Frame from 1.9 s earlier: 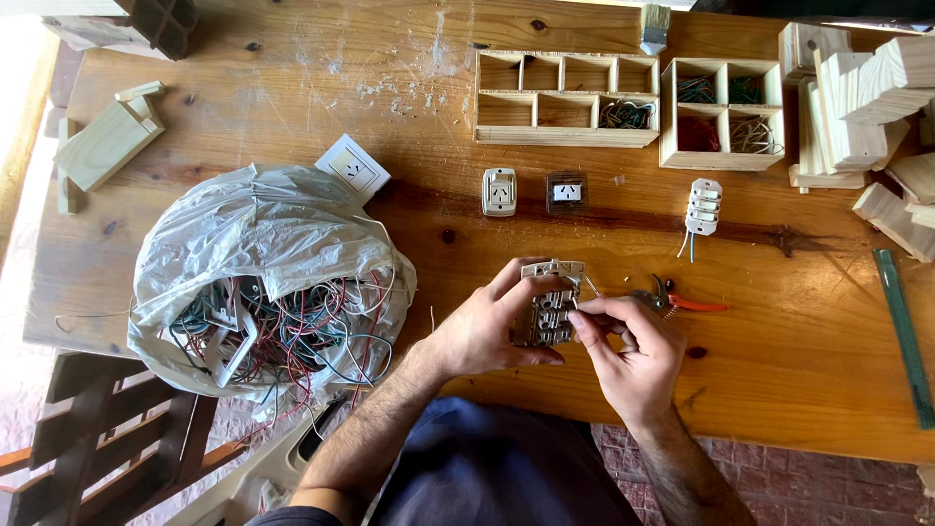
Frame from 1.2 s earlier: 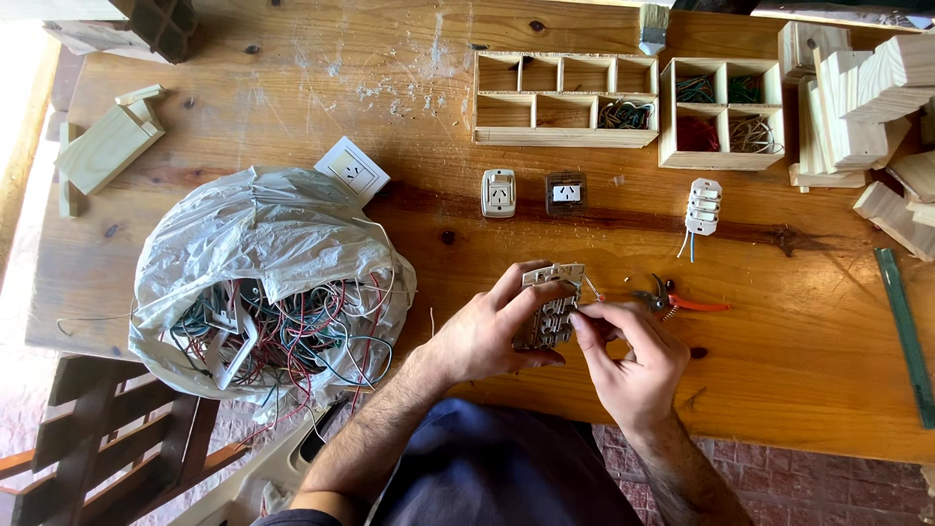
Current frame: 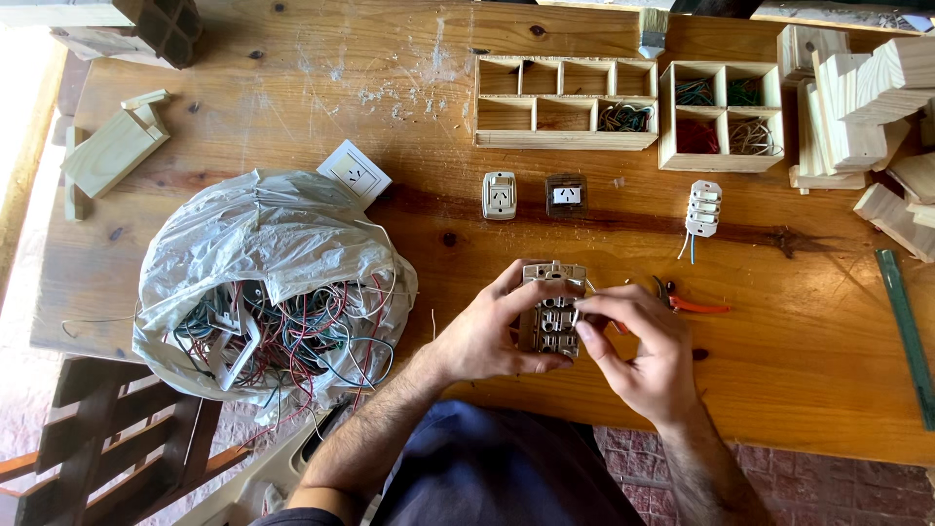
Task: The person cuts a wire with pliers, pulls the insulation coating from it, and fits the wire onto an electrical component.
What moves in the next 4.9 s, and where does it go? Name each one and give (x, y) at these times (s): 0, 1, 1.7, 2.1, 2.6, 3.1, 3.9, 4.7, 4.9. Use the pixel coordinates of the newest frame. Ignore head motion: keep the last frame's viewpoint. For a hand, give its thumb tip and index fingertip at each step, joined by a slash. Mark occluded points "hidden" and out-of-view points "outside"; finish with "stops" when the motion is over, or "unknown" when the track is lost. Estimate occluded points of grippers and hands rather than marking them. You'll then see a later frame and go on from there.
beige electrical switch module: (552, 310) (555, 320) (554, 319) (554, 319) (553, 319) (559, 324) (560, 328) (562, 315) (559, 318)

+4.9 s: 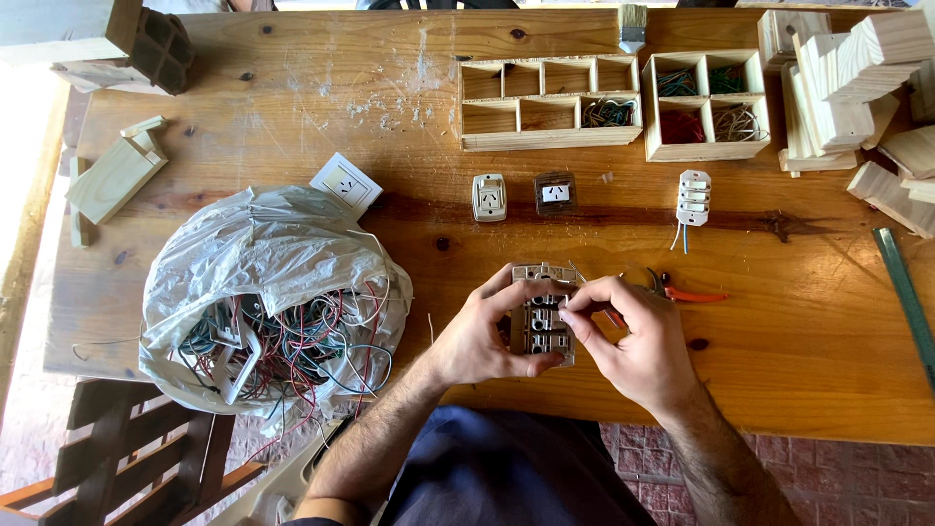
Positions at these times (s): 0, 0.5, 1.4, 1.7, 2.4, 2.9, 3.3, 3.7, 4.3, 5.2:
beige electrical switch module: (544, 314) (543, 314) (552, 286) (555, 279) (545, 276) (549, 273) (545, 280) (542, 286) (539, 289) (535, 291)
left hand: (562, 363)/(563, 287) (557, 364)/(560, 296) (532, 306)/(517, 253) (543, 297)/(517, 262) (539, 285)/(521, 274) (549, 287)/(517, 254) (561, 314)/(536, 251) (552, 315)/(532, 266) (541, 316)/(514, 266) (442, 347)/(430, 340)
right hand: (566, 308)/(568, 304) (578, 310)/(576, 303) (571, 321)/(585, 271) (570, 310)/(587, 267) (561, 309)/(574, 277) (567, 307)/(579, 276) (562, 299)/(572, 279) (556, 308)/(565, 286) (573, 310)/(580, 291) (531, 328)/(529, 317)

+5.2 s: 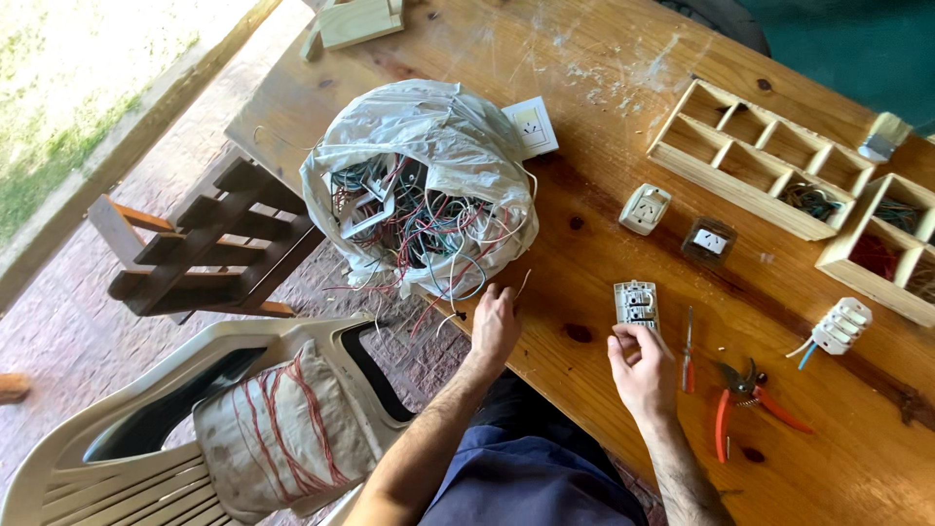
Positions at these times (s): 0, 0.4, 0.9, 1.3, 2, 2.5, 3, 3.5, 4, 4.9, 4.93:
red-handled cutting pliers: (742, 393) (745, 390) (771, 412) (771, 412) (771, 412) (752, 409) (750, 400) (671, 372) (660, 362) (676, 353) (676, 354)
thin red-handled screwdriver: (688, 354) (688, 354) (688, 354) (679, 355) (721, 376) stops
long white wire with black tie: (459, 314) (502, 320) (553, 321) (567, 338) (544, 332) (543, 335) (539, 338) (538, 340) (550, 339) (555, 328) (556, 329)
left hand: (519, 309)/(512, 296) (572, 316)/(573, 313) (621, 330)/(619, 326) (633, 341)/(632, 336) (610, 329)/(607, 325) (609, 329)/(611, 327) (604, 323)/(608, 323) (608, 322)/(610, 322) (616, 320)/(621, 326) (628, 316)/(629, 324) (628, 316)/(629, 324)
right hand: (612, 339)/(617, 329) (691, 404)/(766, 384) (693, 397)/(730, 373) (676, 369)/(699, 347) (625, 369)/(636, 342) (688, 424)/(779, 401) (719, 428)/(753, 410) (647, 373)/(649, 362) (638, 369)/(642, 357) (650, 368)/(650, 355) (651, 368)/(650, 355)

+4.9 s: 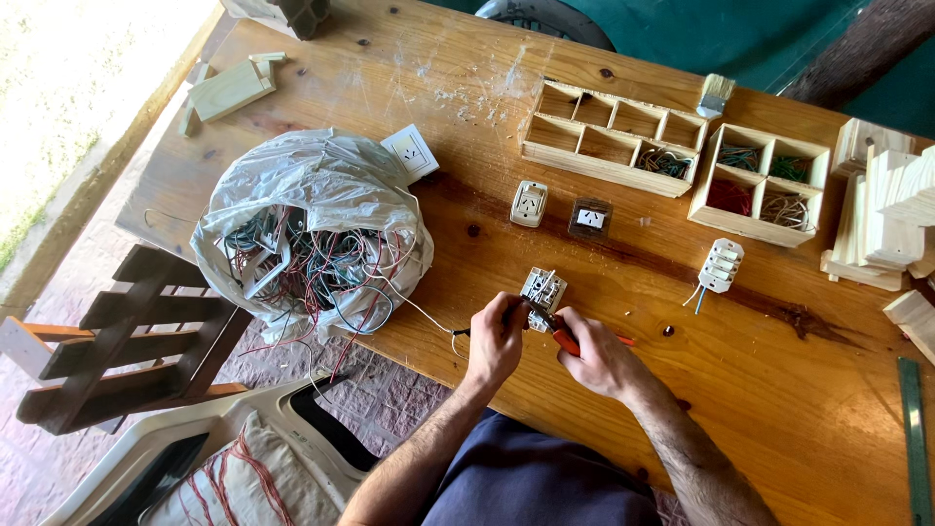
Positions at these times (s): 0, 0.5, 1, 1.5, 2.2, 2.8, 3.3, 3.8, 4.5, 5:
red-handled cutting pliers: (557, 327) (558, 328) (595, 331) (650, 353) (687, 365) (687, 366) (690, 373) (629, 381) (626, 385) (619, 379)
long white wire with black tie: (456, 333) (460, 330) (417, 334) (433, 324) stops
short white wire piece: hidden (507, 261) (507, 261) (509, 256) (533, 283) (533, 284) (550, 299) (583, 337) stops
left hand: (525, 304)/(528, 311) (525, 303)/(528, 311) (486, 298)/(487, 298) (505, 263)/(503, 252) (541, 296)/(531, 276) (542, 304)/(529, 281) (546, 305)/(539, 285) (578, 344)/(572, 309) (577, 350)/(574, 318) (578, 349)/(575, 324)
right hand: (560, 347)/(557, 335) (562, 352)/(559, 337) (596, 354)/(599, 346) (645, 373)/(669, 345) (668, 387)/(703, 367) (665, 387)/(702, 366) (673, 390)/(690, 375) (597, 382)/(604, 374) (593, 386)/(597, 379) (591, 381)/(598, 378)

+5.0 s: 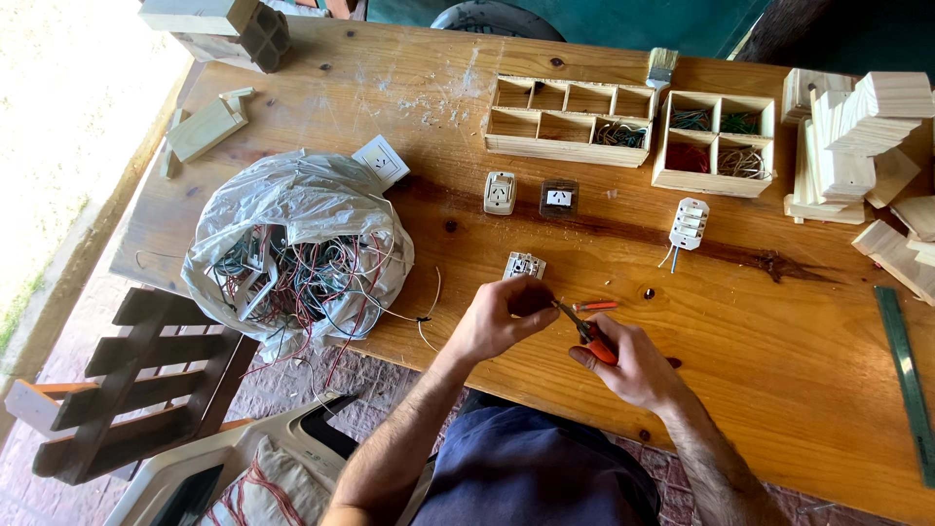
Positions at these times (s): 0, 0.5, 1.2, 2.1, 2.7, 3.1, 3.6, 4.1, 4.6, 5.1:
red-handled cutting pliers: (587, 333) (589, 331) (589, 329) (578, 328) (577, 325) (576, 323) (565, 324) (558, 324) (579, 324) (595, 325)
short white wire piece: (554, 302) (563, 300) (562, 299) (547, 297) (543, 292) (543, 290) (530, 290) (523, 290) (552, 292) (570, 289)
left hand: (556, 319)/(552, 297) (559, 308)/(561, 302) (563, 308)/(568, 307) (556, 313)/(550, 303) (548, 304)/(554, 312) (552, 304)/(547, 292) (537, 297)/(539, 300) (529, 298)/(527, 297) (550, 296)/(557, 303) (569, 293)/(578, 303)
right hand: (576, 351)/(582, 347) (574, 350)/(586, 345) (575, 351)/(585, 341) (562, 345)/(579, 331) (563, 341)/(575, 325) (562, 337)/(574, 325) (553, 341)/(563, 329) (548, 340)/(557, 331) (565, 340)/(576, 327) (580, 340)/(584, 339)

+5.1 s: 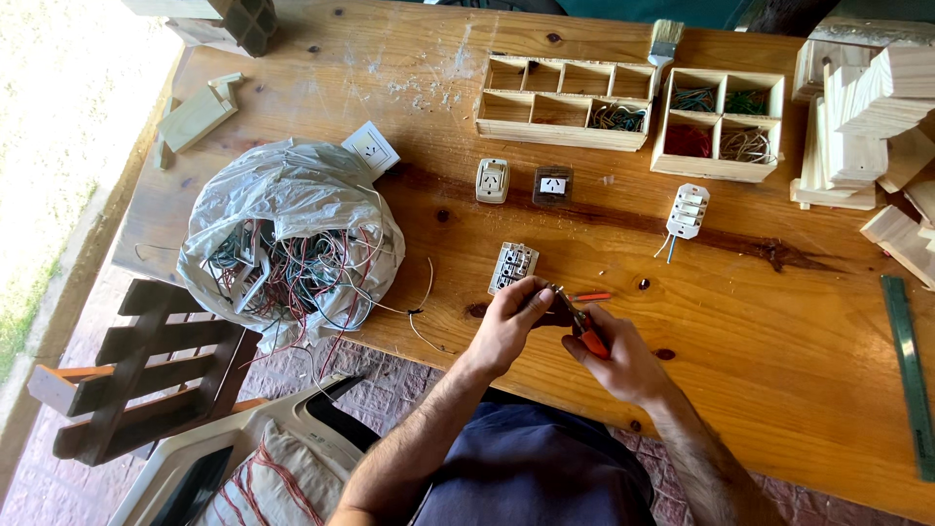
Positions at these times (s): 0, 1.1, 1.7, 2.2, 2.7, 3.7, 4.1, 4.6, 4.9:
red-handled cutting pliers: (581, 321) (582, 302) (585, 313) (585, 331) (590, 340) (616, 352) (585, 320) (561, 305) (562, 303)
short white wire piece: (552, 288) (539, 277) (512, 271) (511, 279) (512, 278) (556, 312) (549, 289) (539, 264) (542, 264)
left hand: (554, 289)/(564, 299) (542, 273)/(549, 292) (517, 271)/(517, 264) (510, 284)/(511, 275) (512, 281)/(514, 273) (569, 322)/(574, 315) (544, 282)/(544, 262) (528, 264)/(527, 256) (531, 267)/(530, 259)
right hand: (565, 336)/(570, 335) (550, 324)/(560, 327) (580, 335)/(597, 337) (587, 356)/(604, 338) (599, 366)/(611, 340) (619, 389)/(636, 344) (570, 330)/(583, 323) (540, 314)/(562, 298) (543, 312)/(561, 298)

